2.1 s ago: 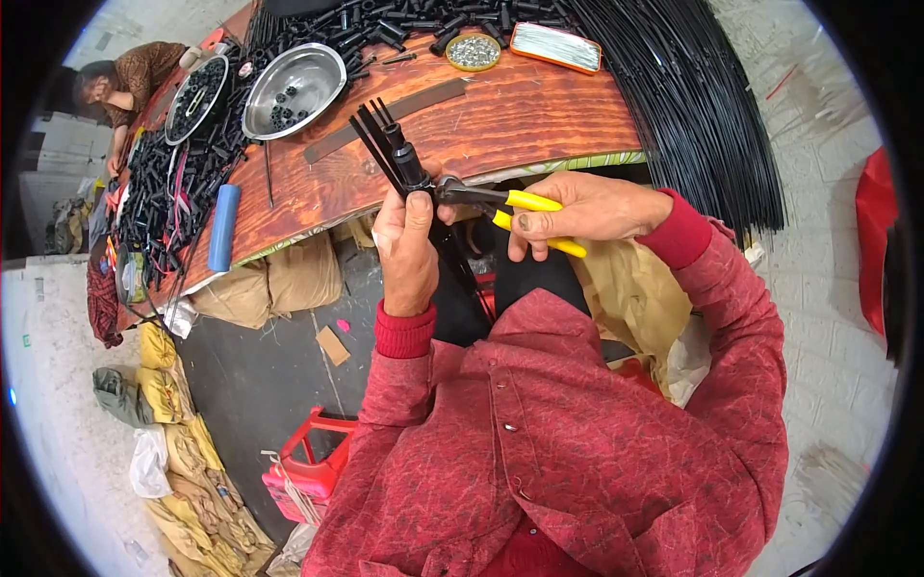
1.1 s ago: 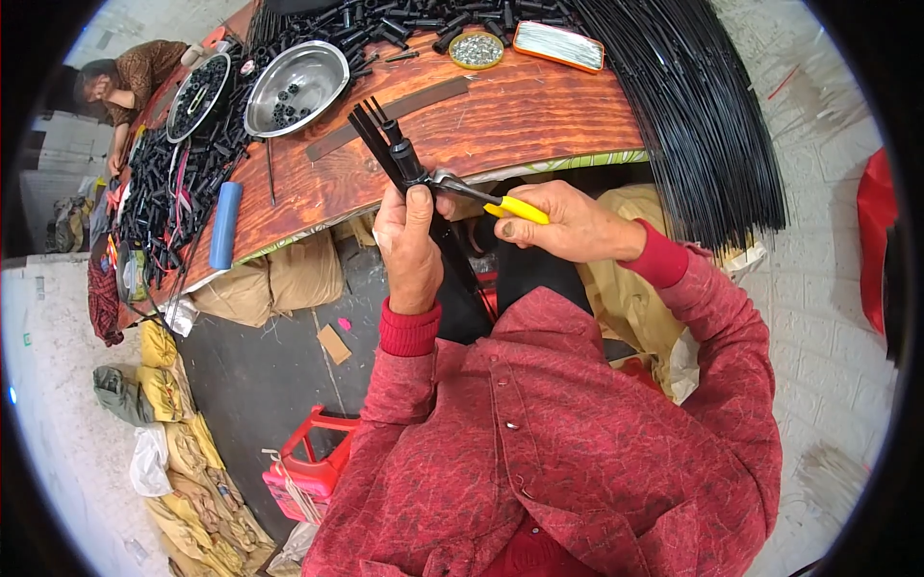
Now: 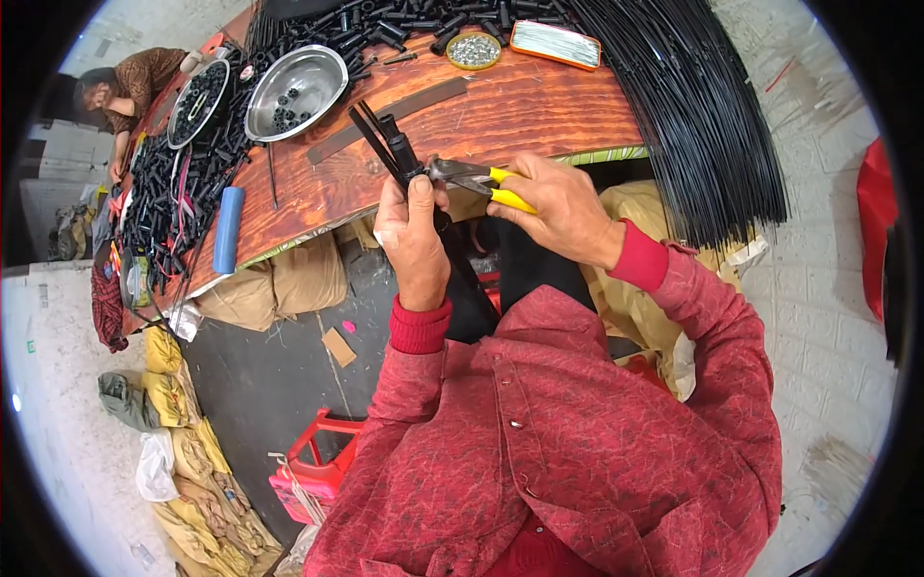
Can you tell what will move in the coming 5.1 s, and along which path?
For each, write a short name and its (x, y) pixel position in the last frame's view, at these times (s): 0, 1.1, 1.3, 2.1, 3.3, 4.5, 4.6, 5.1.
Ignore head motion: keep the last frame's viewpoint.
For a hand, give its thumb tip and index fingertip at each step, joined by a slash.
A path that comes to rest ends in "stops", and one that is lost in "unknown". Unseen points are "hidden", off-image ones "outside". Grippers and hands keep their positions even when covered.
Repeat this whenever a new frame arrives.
yellow-handled end-cutting pliers: (488, 182) (510, 203) (508, 204) (496, 200) (501, 169) (492, 194) stops
left hand: (420, 177)/(427, 169) (425, 193)/(438, 165) (424, 192)/(435, 165) (419, 191)/(429, 171) (402, 190)/(417, 160) (409, 190)/(414, 156) (410, 191)/(415, 158) (415, 196)/(413, 160)
right hand: (506, 207)/(514, 192) (518, 223)/(527, 251) (520, 230)/(528, 252) (509, 230)/(522, 213) (503, 204)/(513, 188) (503, 222)/(507, 235) (504, 224)/(510, 236) (503, 224)/(514, 233)

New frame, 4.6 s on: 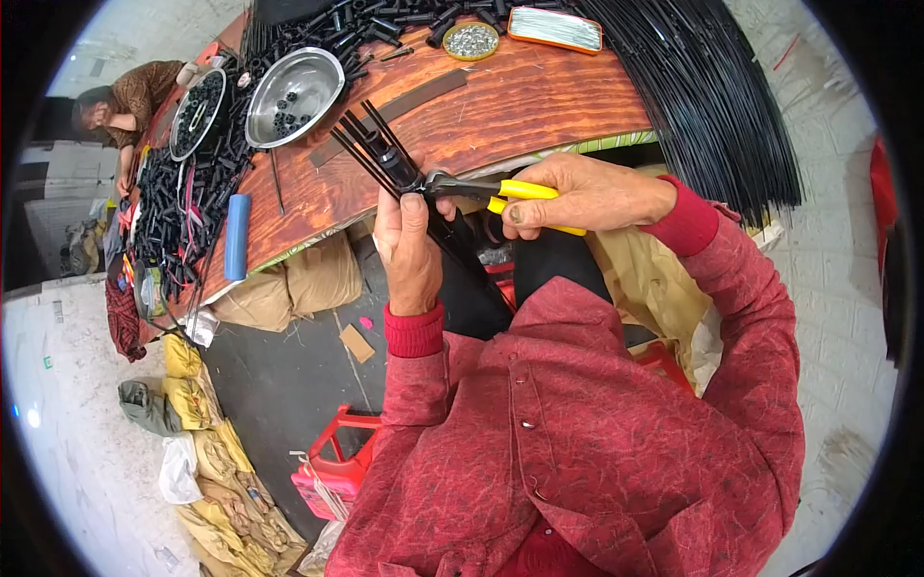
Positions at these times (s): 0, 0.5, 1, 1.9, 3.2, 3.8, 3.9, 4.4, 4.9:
black umbrella rib frame: (426, 202) (427, 205) (423, 207) (391, 216) (418, 214) (400, 241) (392, 248) (387, 254) (401, 221)
yellow-handled end-cutting pliers: (495, 192) (497, 189) (493, 200) (513, 128) (518, 121) stops
left hand: (411, 191)/(415, 156) (416, 196)/(413, 159) (405, 201)/(413, 161) (354, 209)/(373, 176) (378, 198)/(394, 166) (366, 227)/(364, 214) (361, 227)/(359, 222) (360, 232)/(354, 223) (356, 216)/(368, 187)
right hand: (509, 221)/(516, 231) (508, 220)/(521, 228) (501, 227)/(509, 236) (523, 152)/(531, 128) (413, 179)/(411, 162) (394, 259)/(402, 245) (392, 266)/(399, 254) (391, 272)/(392, 257) (412, 228)/(418, 202)

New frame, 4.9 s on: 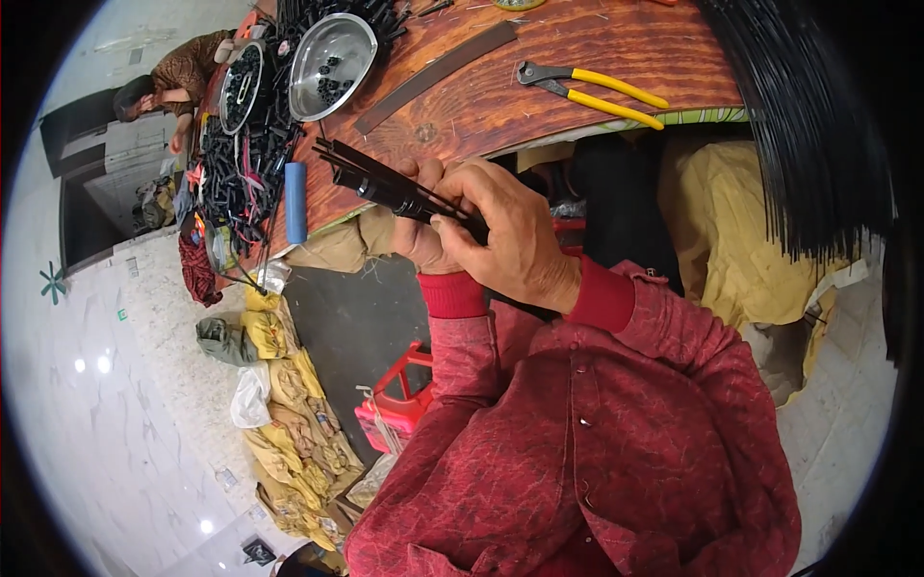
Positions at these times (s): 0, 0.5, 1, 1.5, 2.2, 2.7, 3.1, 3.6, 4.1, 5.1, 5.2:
black umbrella rib frame: (437, 209) (440, 201) (442, 187) (438, 194) (445, 179) (449, 178) (446, 193) (447, 206) stops
left hand: (391, 202)/(404, 169) (399, 210)/(398, 157) (422, 190)/(420, 152) (427, 192)/(408, 156) (435, 171)/(413, 151) (410, 174)/(399, 132) (428, 198)/(428, 148) (423, 200)/(417, 154) (422, 203)/(416, 161) (428, 203)/(423, 157) (427, 201)/(422, 156)
right hand: (447, 220)/(450, 194) (454, 199)/(456, 175) (454, 182)/(466, 166) (457, 185)/(469, 172) (461, 185)/(446, 173) (467, 162)/(454, 213) (463, 179)/(459, 235) (453, 202)/(458, 188) (448, 224)/(463, 211) (447, 219)/(468, 203) (449, 219)/(468, 203)

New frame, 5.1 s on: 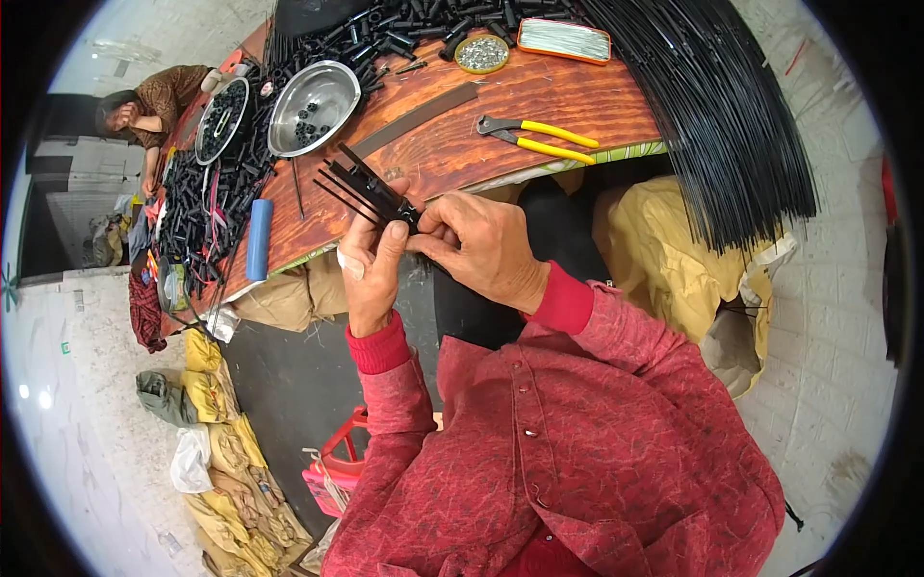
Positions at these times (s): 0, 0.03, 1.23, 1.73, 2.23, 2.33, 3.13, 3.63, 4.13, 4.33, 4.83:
left hand: (406, 222)/(400, 186) (404, 221)/(399, 186) (412, 212)/(407, 177) (417, 215)/(410, 180) (436, 227)/(414, 179) (438, 227)/(414, 178) (427, 227)/(410, 187) (427, 226)/(412, 189) (424, 223)/(408, 191) (422, 221)/(409, 192) (425, 213)/(416, 200)
right hand: (418, 240)/(438, 225) (420, 240)/(438, 225) (496, 164)/(491, 152) (453, 215)/(441, 203) (440, 215)/(442, 205) (441, 213)/(443, 204) (447, 210)/(440, 199) (443, 212)/(435, 203) (441, 227)/(432, 212) (439, 226)/(430, 212) (445, 210)/(442, 199)

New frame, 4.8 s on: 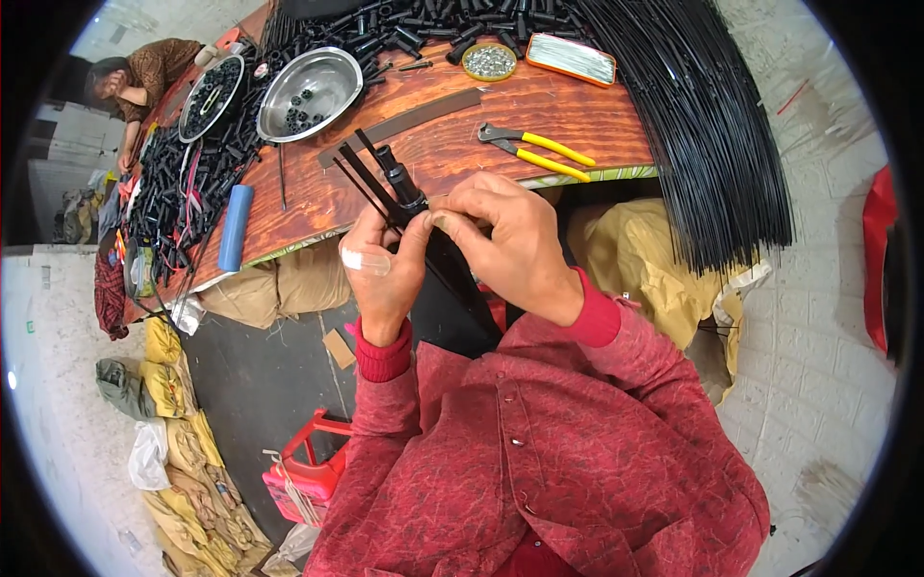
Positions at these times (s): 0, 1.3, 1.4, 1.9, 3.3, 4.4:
yellow-handled end-cutting pliers: (527, 146) (519, 167) (506, 206) (495, 212) (501, 188) (499, 201)
left hand: (425, 212)/(416, 198) (421, 217)/(409, 197) (423, 219)/(411, 197) (427, 222)/(417, 199) (441, 231)/(426, 196) (437, 229)/(424, 208)
right hand: (449, 211)/(446, 199) (528, 183)/(537, 196) (519, 226)/(533, 223) (520, 236)/(530, 215) (548, 188)/(536, 172) (531, 218)/(519, 195)

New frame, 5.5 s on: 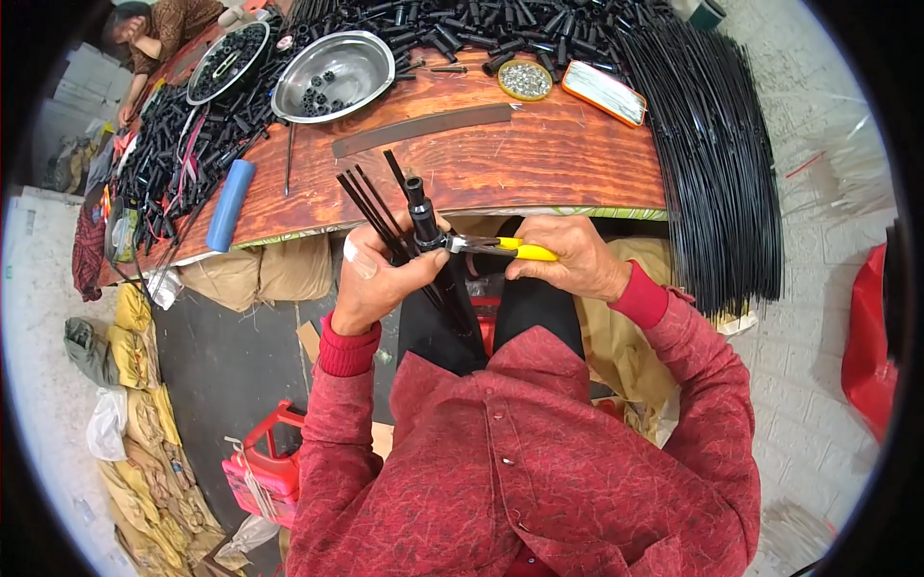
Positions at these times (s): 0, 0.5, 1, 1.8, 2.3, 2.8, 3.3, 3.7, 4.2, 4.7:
black umbrella rib frame: (435, 265) (437, 272) (420, 271) (427, 270) (427, 268) (436, 283) (422, 272) (415, 283) stops
yellow-handled end-cutting pliers: (505, 248) (507, 252) (486, 260) (517, 261) (515, 262) (530, 290) (520, 255) (506, 280) (490, 280) (497, 267)
left hand: (443, 256)/(442, 228) (456, 271)/(451, 230) (433, 269)/(431, 233) (442, 267)/(435, 233) (448, 266)/(442, 235) (456, 284)/(452, 249) (442, 266)/(437, 235) (435, 276)/(429, 243) stops
right hand: (514, 278)/(526, 253) (515, 283)/(530, 261) (489, 292)/(498, 273) (527, 289)/(556, 296) (539, 308)/(550, 264) (557, 255)/(543, 332) (555, 296)/(552, 226) (550, 296)/(528, 299) (539, 275)/(492, 301) (522, 286)/(503, 284)

